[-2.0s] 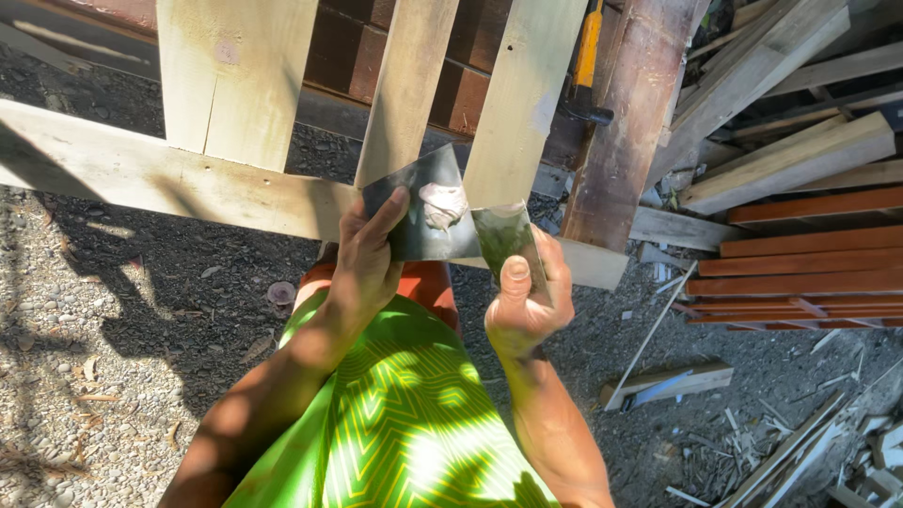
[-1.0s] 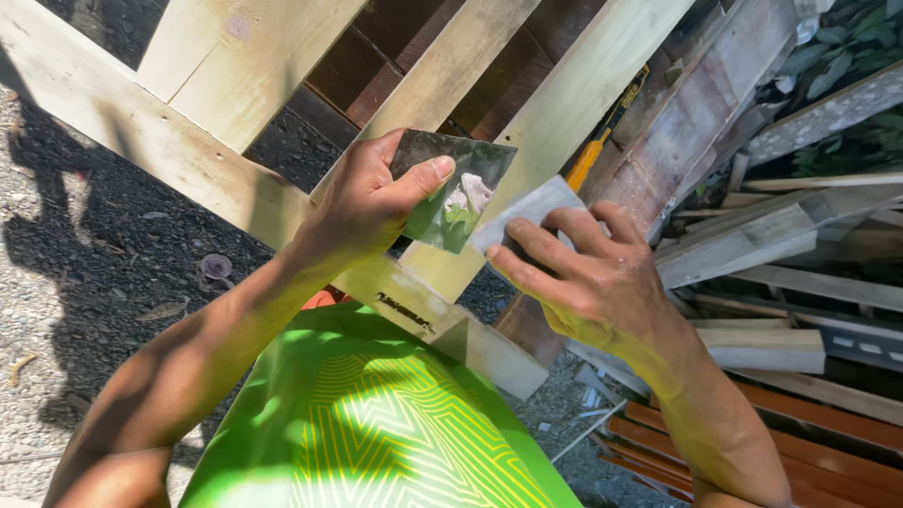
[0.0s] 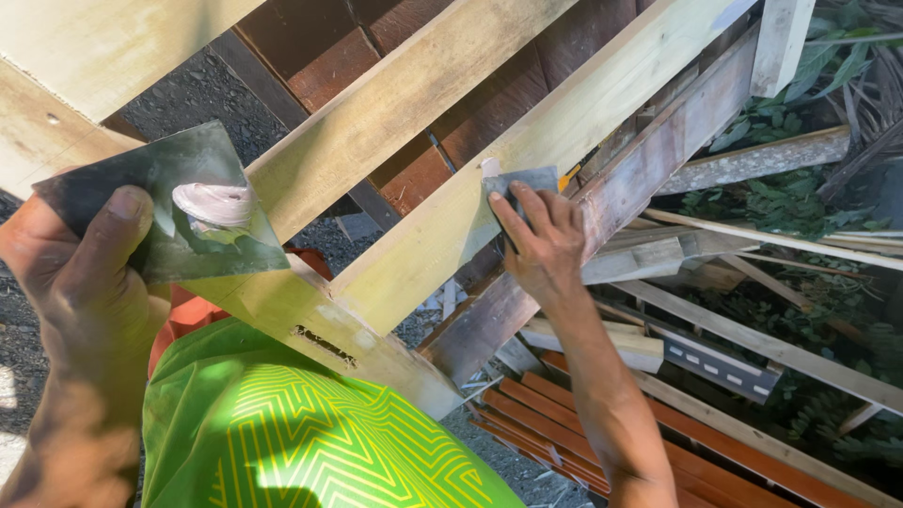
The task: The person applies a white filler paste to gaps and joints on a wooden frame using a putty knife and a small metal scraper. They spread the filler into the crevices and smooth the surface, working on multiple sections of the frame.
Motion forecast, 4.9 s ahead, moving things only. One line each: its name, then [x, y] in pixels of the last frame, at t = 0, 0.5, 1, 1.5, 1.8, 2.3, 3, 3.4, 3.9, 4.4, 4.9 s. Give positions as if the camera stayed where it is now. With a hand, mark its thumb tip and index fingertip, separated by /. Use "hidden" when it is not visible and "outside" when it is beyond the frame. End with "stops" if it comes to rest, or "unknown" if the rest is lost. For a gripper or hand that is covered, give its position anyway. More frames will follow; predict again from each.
wide metal putty blade with a blob of filler: [167, 206] [166, 211] [176, 219] [175, 227] [169, 214] [172, 224] [167, 226] [143, 235] [31, 151] [84, 174] [7, 222]
small metal scraper: [521, 202] [502, 160] [506, 168] [528, 200] [505, 158] [499, 167] [517, 199] [448, 264] [245, 239] [226, 196] [311, 156]
left hand: [130, 199]/[150, 192] [135, 204]/[151, 198] [139, 213]/[149, 196] [135, 215]/[153, 201] [135, 211]/[149, 195] [145, 214]/[158, 209] [129, 213]/[150, 203] [61, 196]/[101, 142] outside/[33, 108] [40, 126]/[99, 123] outside
right hand: [514, 220]/[497, 193] [536, 163]/[497, 148] [537, 178]/[500, 166] [537, 222]/[512, 205] [544, 161]/[506, 153] [536, 168]/[499, 159] [526, 220]/[504, 193] [441, 260]/[432, 233] [277, 266]/[194, 254] [269, 279]/[171, 255] [351, 209]/[290, 210]

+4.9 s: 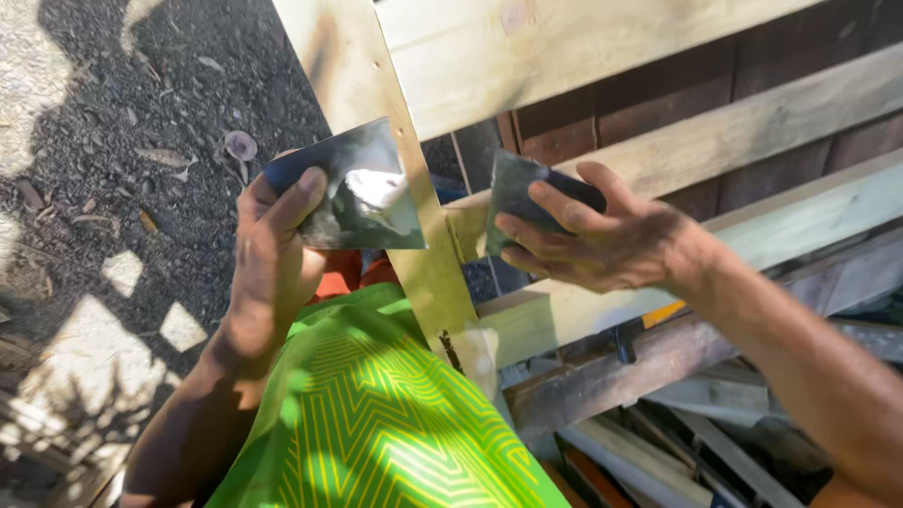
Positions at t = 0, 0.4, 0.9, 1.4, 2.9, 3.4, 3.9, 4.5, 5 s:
wide metal putty blade with a blob of filler: [347, 190] [311, 256] [296, 259] [321, 256] [335, 261] [329, 271] [324, 267] [363, 260] [431, 241]
small metal scraper: [536, 206] [492, 212] [478, 205] [531, 208] [535, 209] [500, 226] [487, 221] [539, 258] [529, 274]
left hand: [312, 177]/[336, 177] [278, 248]/[287, 230] [263, 247]/[275, 230] [293, 247]/[308, 229] [315, 253]/[328, 229] [306, 263]/[317, 239] [301, 261]/[314, 243] [341, 250]/[350, 236] [418, 235]/[426, 211]
right hand: [545, 256]/[504, 242] [524, 258]/[476, 250] [530, 247]/[466, 246] [543, 263]/[521, 244] [538, 277]/[511, 256] [515, 263]/[474, 260] [523, 265]/[470, 253] [556, 290]/[513, 284] [541, 303]/[497, 284]

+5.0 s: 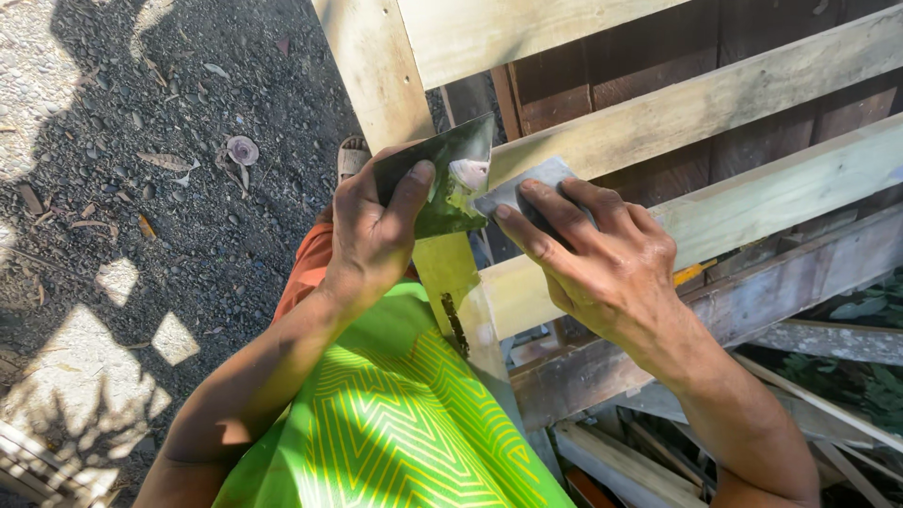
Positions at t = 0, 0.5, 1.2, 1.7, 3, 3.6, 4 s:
wide metal putty blade with a blob of filler: [437, 178] [404, 127] [339, 136] [339, 149] [398, 101] stops
small metal scraper: [533, 206] [531, 191] [503, 199] [509, 217] [523, 196] [512, 206] [502, 192]
left hand: [426, 167]/[433, 151] [373, 122]/[387, 122] [306, 131]/[321, 123] [306, 143]/[321, 137] [365, 93]/[380, 85] stops
right hand: [545, 240]/[502, 213] [539, 237]/[492, 212] [504, 229]/[468, 182] [513, 246]/[475, 206] [524, 228]/[486, 188] [507, 244]/[473, 203] [501, 239]/[467, 182]

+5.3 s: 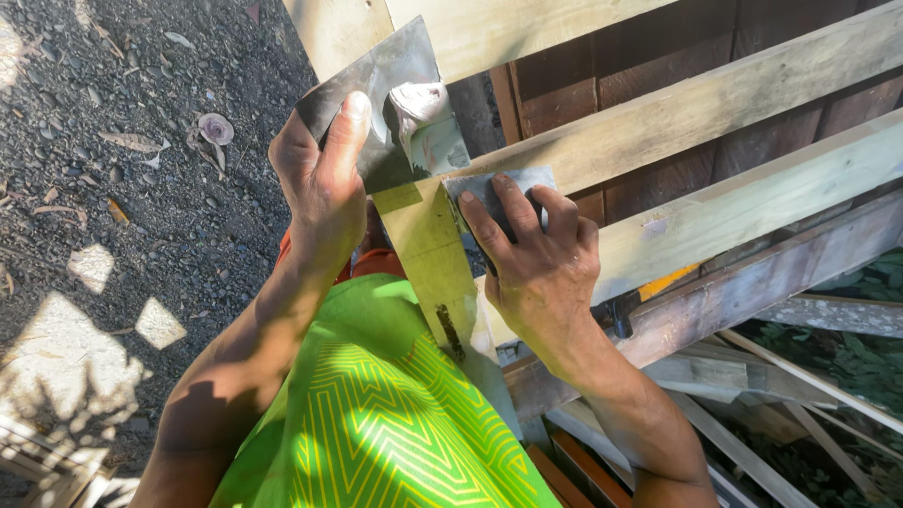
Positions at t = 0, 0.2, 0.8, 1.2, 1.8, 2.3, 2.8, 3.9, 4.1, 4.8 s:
wide metal putty blade with a blob of filler: [384, 111] [387, 111] [385, 110] [387, 110] [386, 106] [355, 138] outside outside outside outside
small metal scraper: [502, 212] [503, 212] [507, 224] [509, 236] [520, 255] [531, 213] [537, 148] [596, 284] [565, 271] [545, 241]
left hand: [351, 103]/[369, 97] [351, 103]/[369, 93] [353, 103]/[370, 92] [355, 102]/[372, 96] [352, 102]/[368, 98] [320, 124]/[338, 128] outside outside outside outside
right hand: [501, 256]/[468, 197] [497, 260]/[467, 195] [501, 264]/[469, 214] [505, 278]/[473, 230] [522, 292]/[487, 255] [544, 230]/[534, 176] [531, 183]/[492, 151] [613, 279]/[613, 250] [582, 274]/[577, 249] [566, 226]/[557, 205]

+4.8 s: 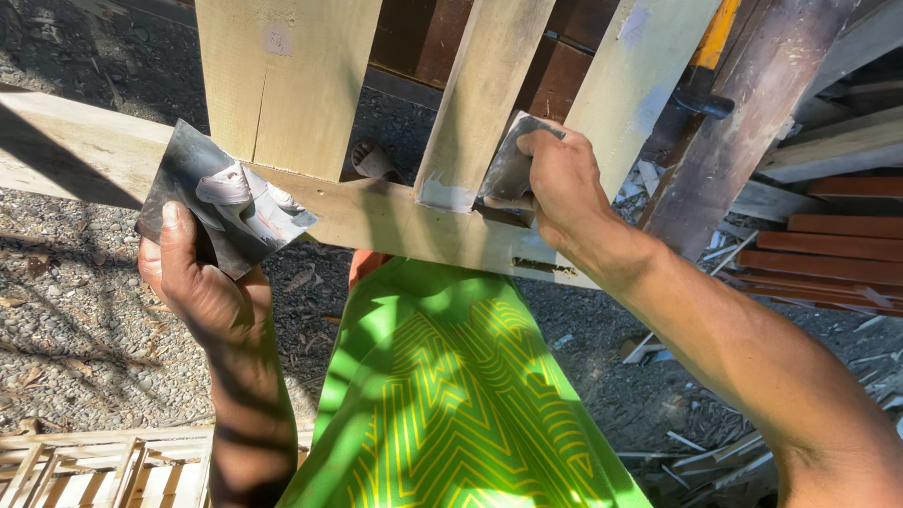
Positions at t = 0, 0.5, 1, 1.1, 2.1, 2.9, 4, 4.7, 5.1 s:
wide metal putty blade with a blob of filler: [222, 200] [206, 195] [195, 201] [195, 198] [218, 275] [105, 293] [143, 287] [125, 290] [110, 286]
small metal scraper: [521, 164] [522, 184] [513, 193] [522, 184] [370, 259] [287, 138] [279, 123] [261, 121] [263, 92]
left hand: [166, 206]/[186, 175] [149, 201]/[168, 168] [138, 211]/[157, 182] [137, 206]/[152, 175] [175, 277]/[201, 237] [60, 314]/[63, 283] [108, 309]/[127, 283] [88, 315]/[102, 287] [104, 313]/[98, 287]
right hand: [523, 137]/[504, 127] [530, 179]/[516, 158] [516, 194]/[506, 168] [531, 173]/[520, 152] [420, 291]/[329, 283] [333, 169]/[263, 175] [322, 164]/[266, 165] [313, 177]/[248, 167] [308, 138]/[240, 145]

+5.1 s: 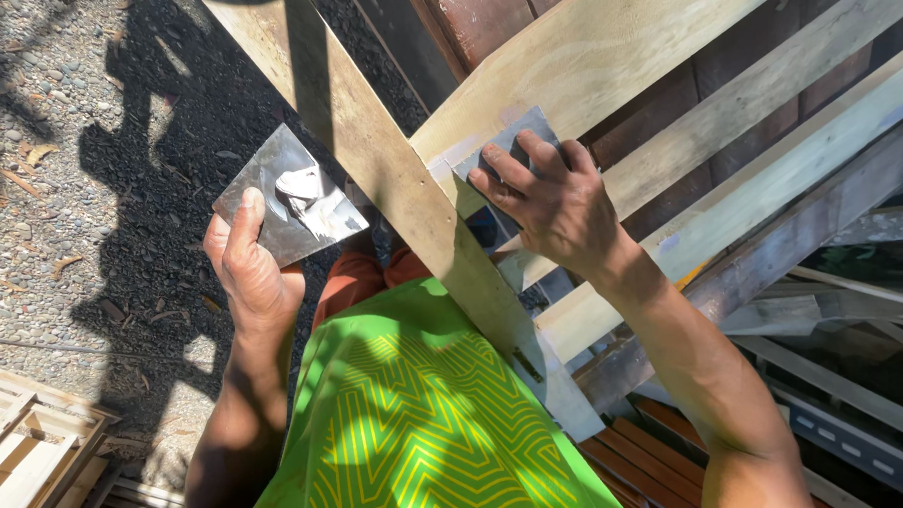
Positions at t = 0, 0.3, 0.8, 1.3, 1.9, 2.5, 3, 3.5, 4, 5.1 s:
wide metal putty blade with a blob of filler: [289, 198] [287, 207] [307, 213] [377, 219] [397, 223] [312, 179] [301, 183] [299, 198] [385, 205] [333, 172]
small metal scraper: [511, 157] [515, 156] [505, 185] [499, 222] [486, 233] [488, 170] [467, 161] [510, 220] [485, 227] [491, 194]
left hand: [274, 216]/[271, 190] [246, 204]/[270, 190] [274, 208]/[292, 187] [357, 210]/[372, 198] [383, 212]/[399, 205] [276, 185]/[296, 178] [265, 187]/[288, 181] [264, 198]/[280, 190] [363, 196]/[374, 180] [293, 176]/[305, 167]
right hand: [503, 196]/[473, 174] [521, 201]/[480, 174] [508, 218]/[467, 185] [501, 257]/[472, 239] [490, 267]/[449, 240] [492, 202]/[453, 178] [475, 190]/[428, 166] [519, 255]/[475, 229] [484, 256]/[452, 231] [500, 247]/[458, 205]

